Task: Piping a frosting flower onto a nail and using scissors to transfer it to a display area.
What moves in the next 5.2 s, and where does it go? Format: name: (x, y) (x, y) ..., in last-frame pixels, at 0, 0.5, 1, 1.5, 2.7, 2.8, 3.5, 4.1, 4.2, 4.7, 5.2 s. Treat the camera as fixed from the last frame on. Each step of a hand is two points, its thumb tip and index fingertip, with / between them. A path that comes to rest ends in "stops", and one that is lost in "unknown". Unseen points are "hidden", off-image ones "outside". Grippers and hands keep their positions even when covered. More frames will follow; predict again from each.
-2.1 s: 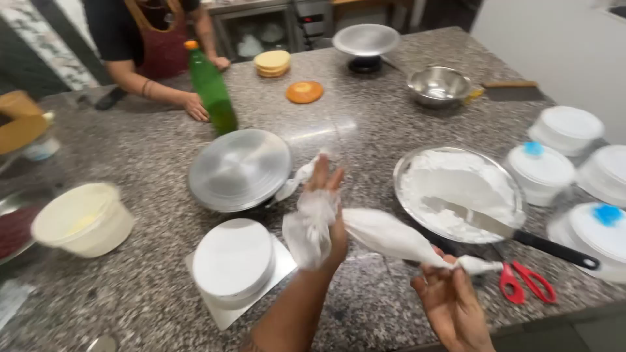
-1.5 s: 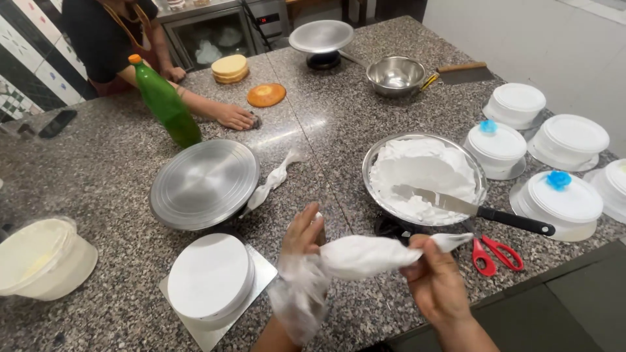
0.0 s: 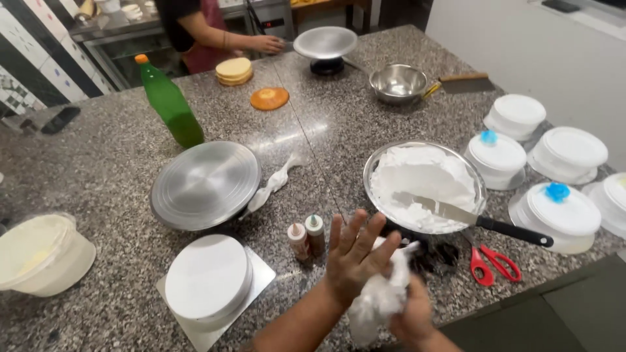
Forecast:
large white frosting-filled piping bag: (389, 279) (399, 265) (392, 289) (364, 248) (418, 280) (415, 281) (402, 297) (420, 288) (405, 311) (406, 290) (414, 280)
left hand: (396, 259)/(402, 233) (405, 298)/(421, 282) (406, 269)/(418, 253) (423, 282)/(428, 242) (429, 318)/(436, 301) (427, 317)/(430, 301) (416, 279)/(419, 255) (420, 319)/(427, 295) (420, 311)/(425, 279) (425, 315)/(428, 287) (421, 323)/(423, 298)
right hand: (416, 263)/(389, 250) (436, 257)/(405, 251) (412, 278)/(386, 264) (418, 270)/(397, 264) (455, 248)/(422, 222) (444, 251)/(412, 225) (404, 270)/(386, 253) (432, 254)/(413, 252) (417, 265)/(403, 250) (437, 257)/(403, 230) (448, 247)/(418, 222)

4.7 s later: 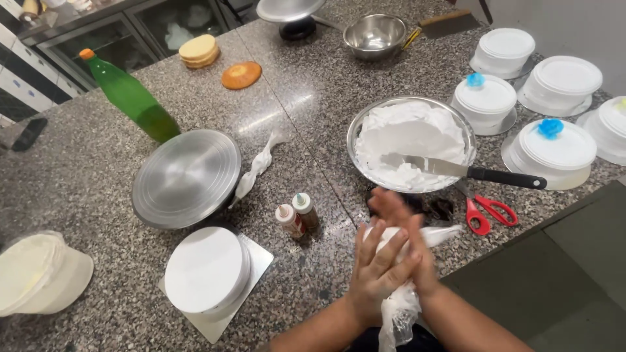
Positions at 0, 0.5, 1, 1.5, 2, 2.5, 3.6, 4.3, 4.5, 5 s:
large white frosting-filled piping bag: (395, 256) (402, 245) (355, 238) (382, 259) (398, 261) (406, 255) (389, 237) (395, 245) (408, 243) (410, 250)
left hand: (416, 278)/(416, 251) (414, 285)/(412, 261) (302, 204)/(323, 199) (333, 221)/(353, 221) (407, 228)/(405, 216) (417, 253)/(404, 254) (420, 270)/(410, 260) (403, 219)/(395, 208) (433, 289)/(428, 278) (433, 291)/(432, 284)
right hand: (423, 218)/(387, 195) (433, 206)/(400, 185) (405, 231)/(374, 219) (434, 212)/(413, 233) (402, 227)/(374, 220) (418, 214)/(386, 204) (397, 211)/(370, 215) (405, 232)/(385, 228) (413, 201)/(391, 213) (416, 211)/(396, 214)

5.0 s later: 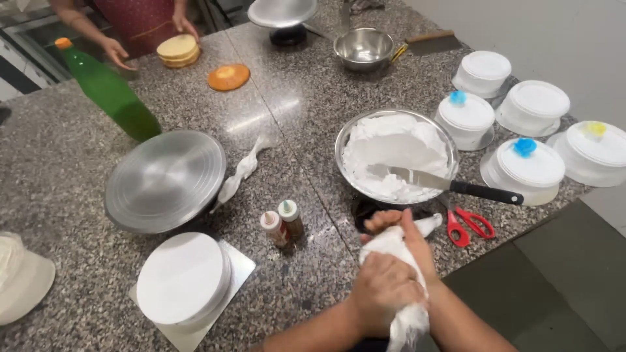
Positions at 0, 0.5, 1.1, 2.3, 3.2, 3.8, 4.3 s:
large white frosting-filled piping bag: (395, 250) (398, 271) (375, 241) (405, 238) (403, 239) (387, 272) (368, 254)
left hand: (417, 291)/(415, 284) (408, 265)/(403, 258) (394, 220)/(386, 209) (414, 289)/(423, 258) (401, 272)/(402, 250) (404, 255)/(412, 227) (378, 224)/(384, 204)
right hand: (402, 212)/(382, 213) (393, 221)/(378, 222) (381, 230)/(362, 226) (423, 202)/(392, 186) (426, 211)/(401, 178) (399, 241)/(382, 217) (394, 247)/(366, 223)

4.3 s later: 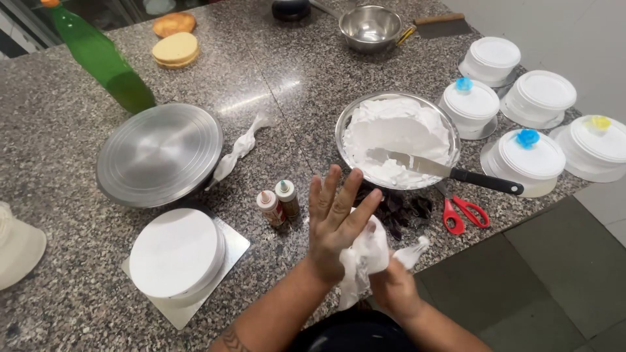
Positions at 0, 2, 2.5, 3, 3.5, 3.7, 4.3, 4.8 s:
large white frosting-filled piping bag: (370, 250) (372, 253) (393, 247) (393, 248) (386, 245) (369, 259) (352, 242) (380, 252)
left hand: (382, 220)/(389, 200) (367, 250)/(382, 230) (382, 273)/(391, 249) (402, 286)/(416, 266) (412, 296)/(431, 276) (387, 233)/(393, 208) (320, 191)/(325, 165) (351, 216)/(361, 217)
right hand: (395, 244)/(367, 219) (396, 228)/(365, 202) (405, 218)/(384, 198) (427, 224)/(397, 193) (422, 219)/(394, 193) (400, 233)/(376, 210) (395, 267)/(371, 235) (438, 232)/(410, 207)

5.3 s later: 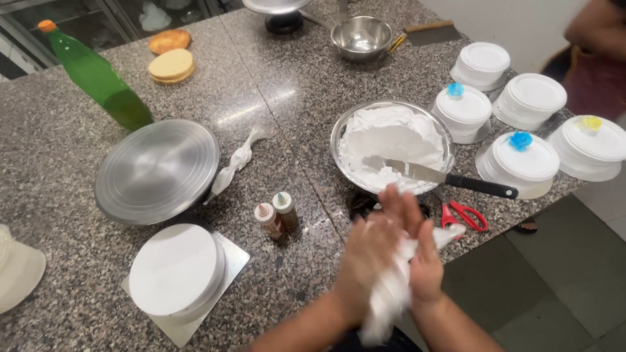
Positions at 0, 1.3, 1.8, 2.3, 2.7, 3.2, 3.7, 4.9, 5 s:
large white frosting-filled piping bag: (397, 269) (405, 255) (385, 280) (366, 260) (380, 269) (375, 249) (374, 269) (391, 246) (398, 247)
left hand: (400, 268)/(399, 231) (404, 266)/(405, 232) (396, 261)/(406, 234) (399, 259)/(409, 243) (401, 251)/(409, 219) (396, 245)/(404, 227) (391, 249)/(399, 224) (407, 212)/(397, 224) (418, 218)/(401, 234)
right hand: (422, 225)/(395, 195) (410, 226)/(382, 227) (401, 246)/(370, 226) (388, 245)/(365, 226) (386, 236)/(366, 221) (400, 228)/(367, 226) (400, 253)/(371, 238) (366, 239)/(376, 211) (365, 242)/(374, 219)

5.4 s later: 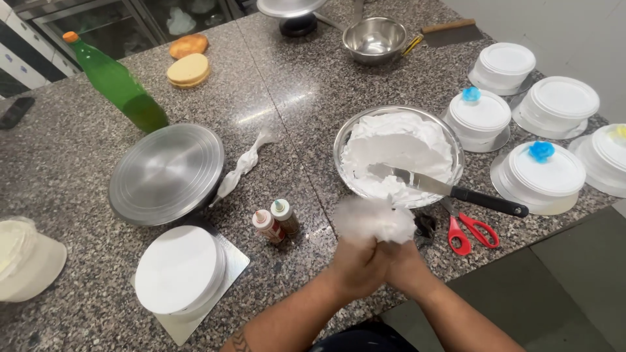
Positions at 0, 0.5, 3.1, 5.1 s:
large white frosting-filled piping bag: (377, 227) (400, 209) (547, 254) (417, 269)
dark crumpled cloth: (424, 227) hidden (372, 220) (301, 263)
left hand: (402, 236)/(400, 237) (420, 225)/(417, 217) (348, 239)/(345, 223) (311, 297)/(288, 267)
right hand: (367, 258)/(367, 233) (380, 228)/(372, 206) (589, 257)/(581, 260) (456, 244)/(449, 265)

